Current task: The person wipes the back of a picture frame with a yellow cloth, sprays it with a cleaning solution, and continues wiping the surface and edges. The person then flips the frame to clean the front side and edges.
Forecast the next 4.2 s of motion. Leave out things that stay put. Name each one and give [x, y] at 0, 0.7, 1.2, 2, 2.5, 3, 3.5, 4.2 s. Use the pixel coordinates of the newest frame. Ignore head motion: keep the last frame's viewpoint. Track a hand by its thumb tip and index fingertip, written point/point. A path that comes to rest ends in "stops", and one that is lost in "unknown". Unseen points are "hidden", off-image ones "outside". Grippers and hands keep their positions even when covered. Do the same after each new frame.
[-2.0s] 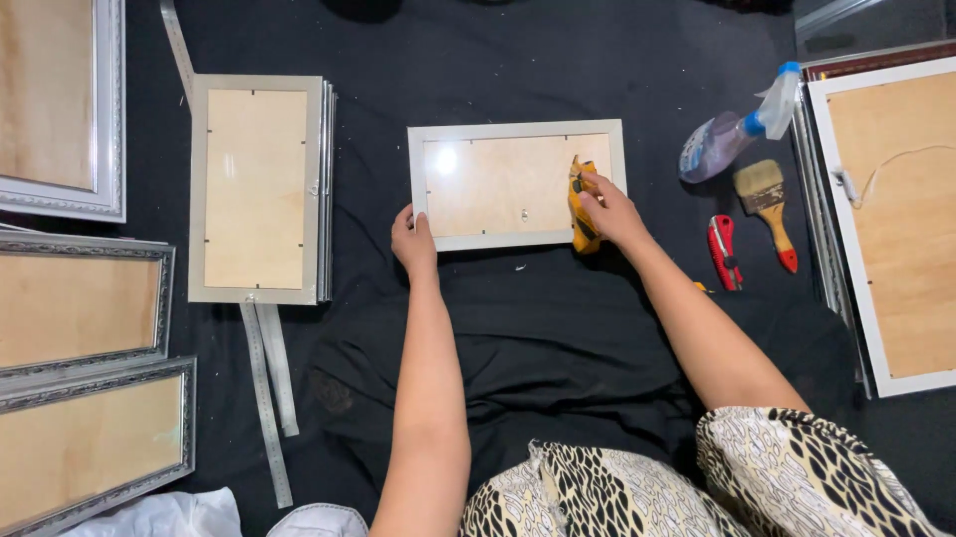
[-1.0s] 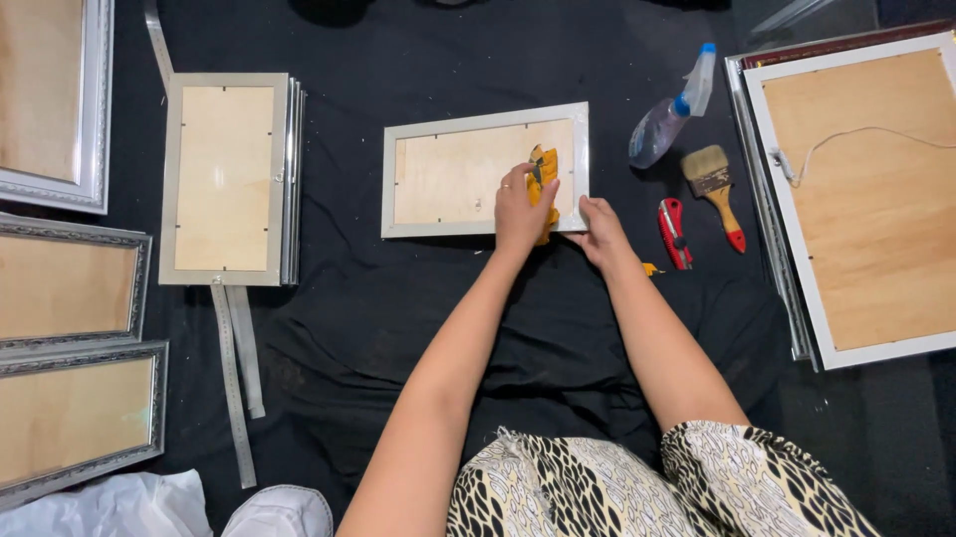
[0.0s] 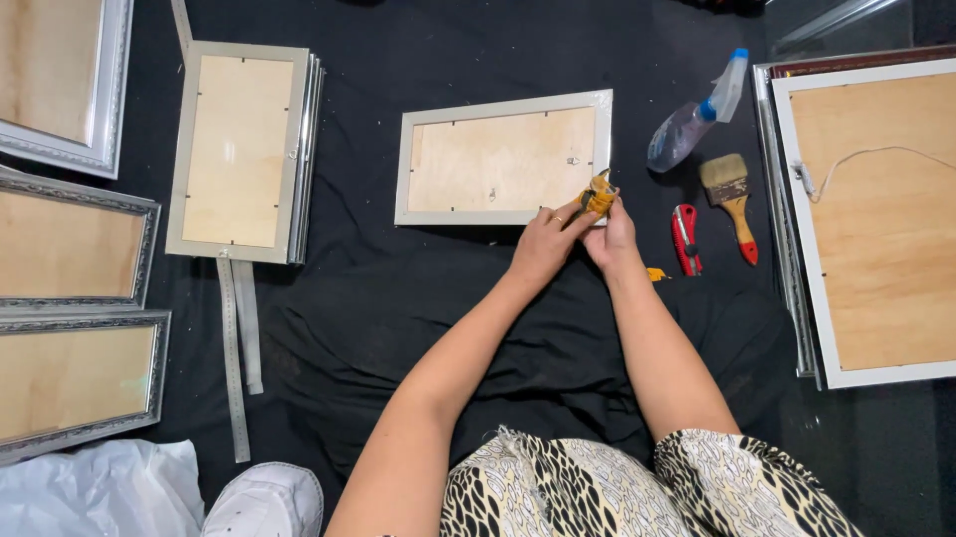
yellow cloth with dark stripes: [596, 198] [573, 211] [500, 211] [428, 217] [587, 210] [607, 132] [596, 122] [562, 107]
left hand: [575, 228]/[591, 216] [589, 213]/[596, 208] [497, 214]/[508, 209] [415, 225]/[419, 218] [585, 214]/[597, 208] [605, 128]/[614, 115] [598, 123]/[609, 101] [555, 102]/[569, 76]
right hand: [615, 187]/[603, 191] [623, 178]/[601, 181] [616, 166]/[589, 167] [617, 177]/[592, 176] [616, 182]/[598, 177] [622, 174]/[599, 160] [619, 167]/[599, 154] [614, 161]/[597, 148]

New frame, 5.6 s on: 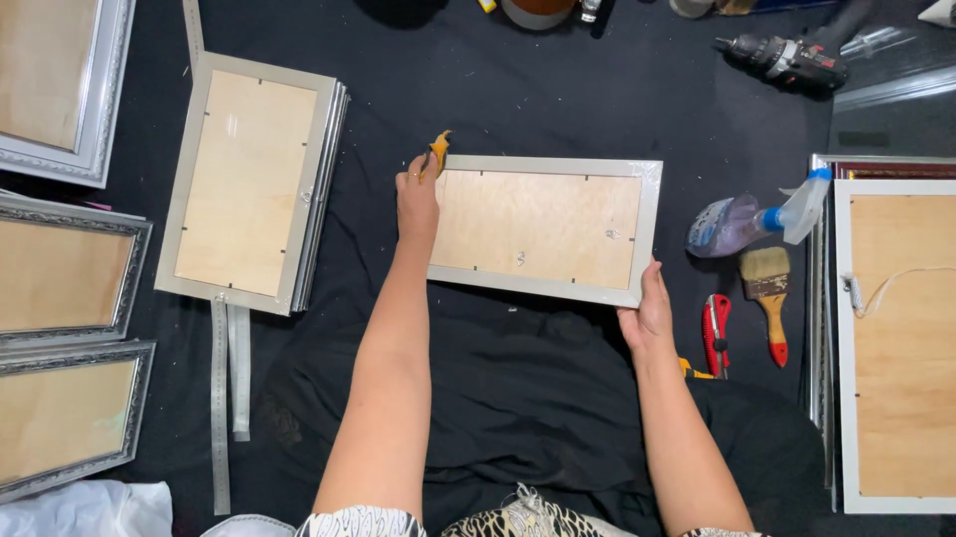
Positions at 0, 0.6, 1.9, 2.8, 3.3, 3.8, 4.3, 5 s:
yellow cloth with dark stripes: [435, 161] [424, 214] [579, 288] [576, 262] [480, 241] [472, 232] [587, 235] [407, 207]
left hand: [425, 184]/[432, 156] [413, 263]/[421, 213] [592, 296]/[604, 289] [603, 265]/[622, 256] [488, 249]/[502, 234] [488, 230]/[503, 213] [607, 246]/[622, 234] [417, 207]/[419, 179]
right hand: [657, 256]/[644, 238] [657, 258]/[643, 238] [649, 259]/[634, 244] [648, 257]/[634, 238] [643, 260]/[633, 244] [648, 258]/[636, 240] [650, 253]/[633, 250] [633, 253]/[626, 237]

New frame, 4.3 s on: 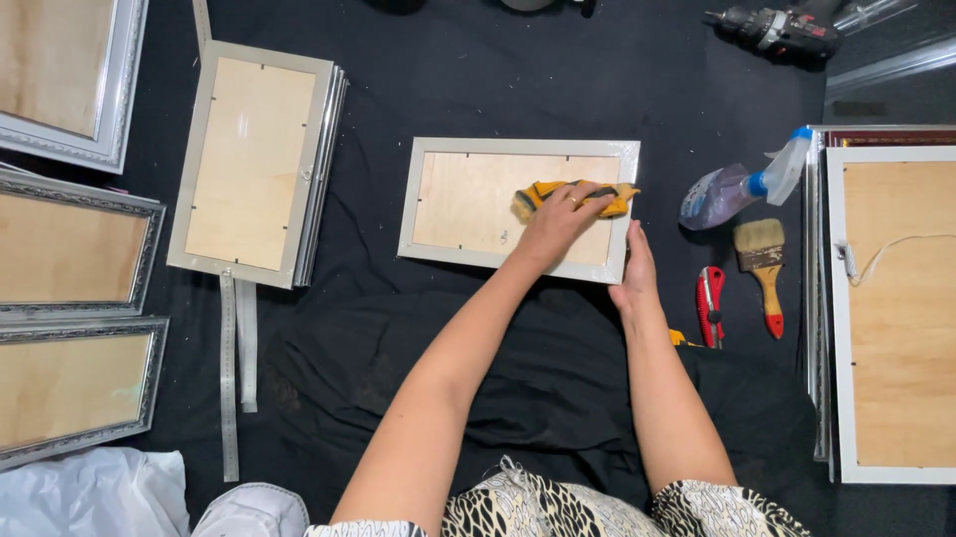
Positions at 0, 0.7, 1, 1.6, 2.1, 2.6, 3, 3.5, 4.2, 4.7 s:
small silver picture frame: [517, 206] [511, 205] [512, 202] [513, 201] [512, 203] [513, 199] [515, 204] [514, 202] [525, 192] [532, 195]
yellow cloth with dark stripes: [574, 200] [403, 183] [449, 176] [581, 174] [561, 258] [553, 161] [521, 250] [515, 165] [485, 172] [471, 232]
left hand: [593, 211]/[608, 198] [413, 182]/[414, 155] [463, 179]/[464, 152] [597, 187]/[616, 157] [578, 271]/[598, 257] [560, 160]/[575, 136] [530, 263]/[553, 247] [516, 185]/[537, 146] [492, 181]/[511, 151] [472, 251]/[494, 228]
right hand: [635, 216]/[619, 215] [618, 215]/[613, 203] [619, 214]/[614, 200] [621, 215]/[615, 202] [620, 214]/[613, 201] [619, 213]/[613, 202] [623, 216]/[618, 205] [623, 215]/[618, 204] [631, 213]/[627, 200] [642, 211]/[638, 200]

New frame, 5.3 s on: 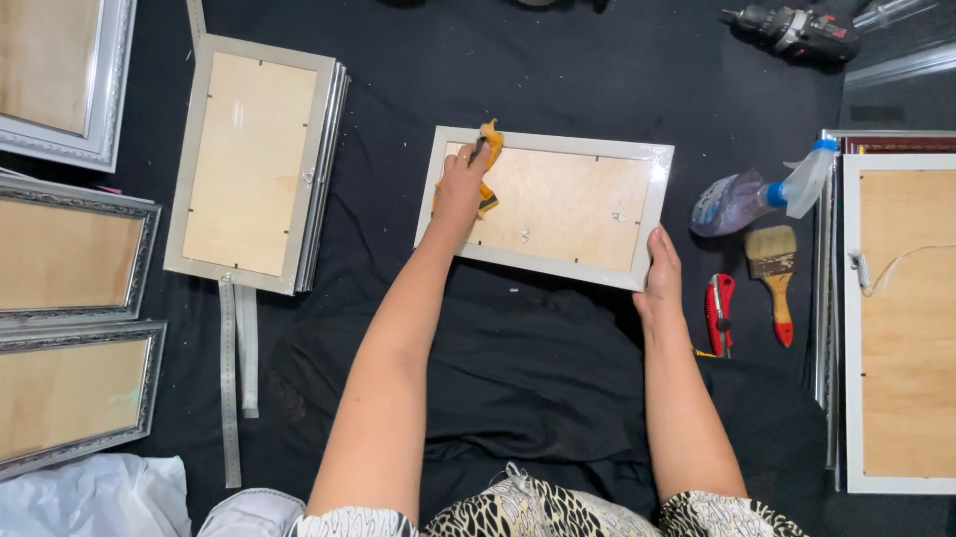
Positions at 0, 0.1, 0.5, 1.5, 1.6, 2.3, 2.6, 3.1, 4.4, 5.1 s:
yellow cloth with dark stripes: [481, 167] [478, 192] [452, 230] [433, 207] [435, 183] [427, 229] [447, 225] [587, 255] [581, 257] [571, 181]
left hand: [471, 187]/[487, 145] [464, 208]/[484, 169] [442, 239]/[459, 205] [438, 210]/[445, 185] [442, 184]/[448, 159] [430, 237]/[436, 208] [457, 237]/[463, 204] [606, 267]/[626, 241] [596, 268]/[618, 250] [581, 183]/[600, 161]

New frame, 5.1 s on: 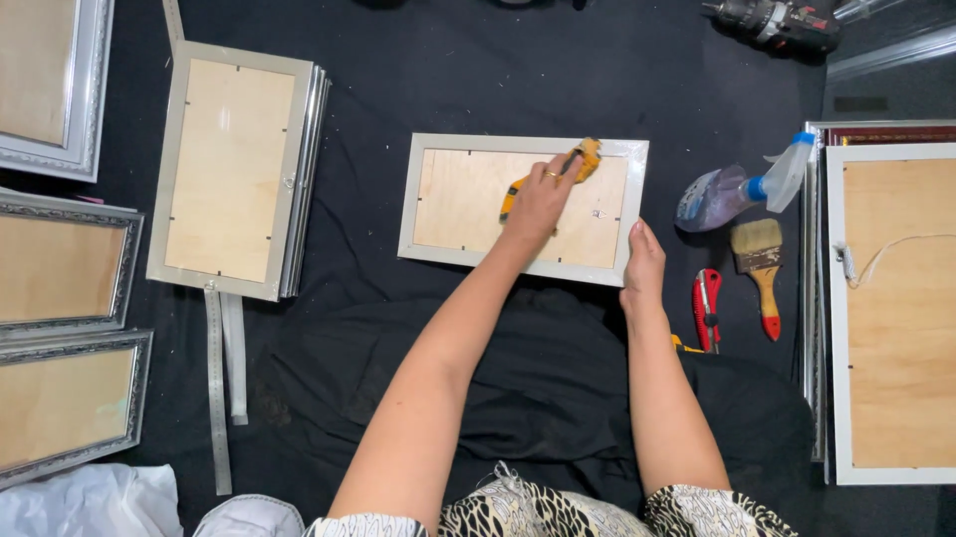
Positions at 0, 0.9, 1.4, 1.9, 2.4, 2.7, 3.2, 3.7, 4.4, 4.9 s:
yellow cloth with dark stripes: [553, 179] [590, 226] [425, 224] [591, 257] [553, 269] [552, 271] [453, 248] [577, 250] [569, 224] [425, 190]
left hand: [563, 181]/[581, 158] [599, 240]/[616, 204] [420, 238]/[415, 203] [599, 274]/[619, 247] [567, 273]/[572, 269] [547, 275]/[556, 269] [446, 249]/[448, 244] [597, 258]/[615, 239] [583, 229]/[602, 205] [423, 193]/[430, 165]

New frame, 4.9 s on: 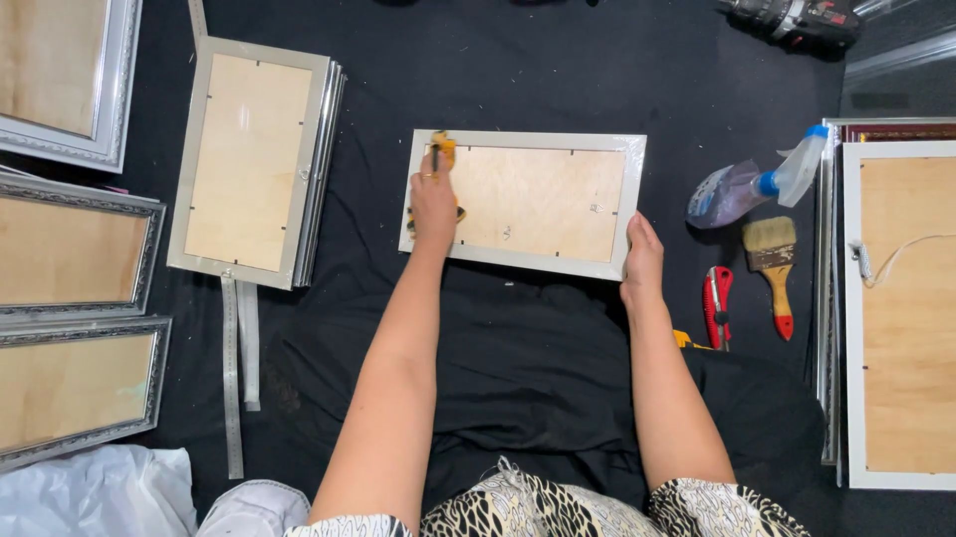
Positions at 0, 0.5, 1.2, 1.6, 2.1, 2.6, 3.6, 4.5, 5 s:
small silver picture frame: [521, 201] [520, 201] [520, 207] [526, 215] [525, 221] [534, 204] [532, 190] [542, 194] [533, 192]
yellow cloth with dark stripes: [438, 179] [549, 181] [480, 222] [489, 234] [492, 226] [500, 178] [581, 184] [424, 177] [622, 196]
left hand: [436, 182]/[442, 155] [556, 193]/[575, 161] [475, 254]/[488, 214] [490, 248]/[502, 234] [489, 243]/[497, 236] [499, 211]/[500, 183] [604, 194]/[616, 183] [437, 189]/[435, 174] [668, 211]/[656, 193]
right hand: [632, 212]/[626, 202] [629, 211]/[623, 201] [630, 221]/[622, 210] [647, 232]/[638, 224] [663, 223]/[640, 224] [702, 223]/[672, 203] [697, 201]/[669, 190] [702, 201]/[676, 191] [699, 202]/[677, 190]

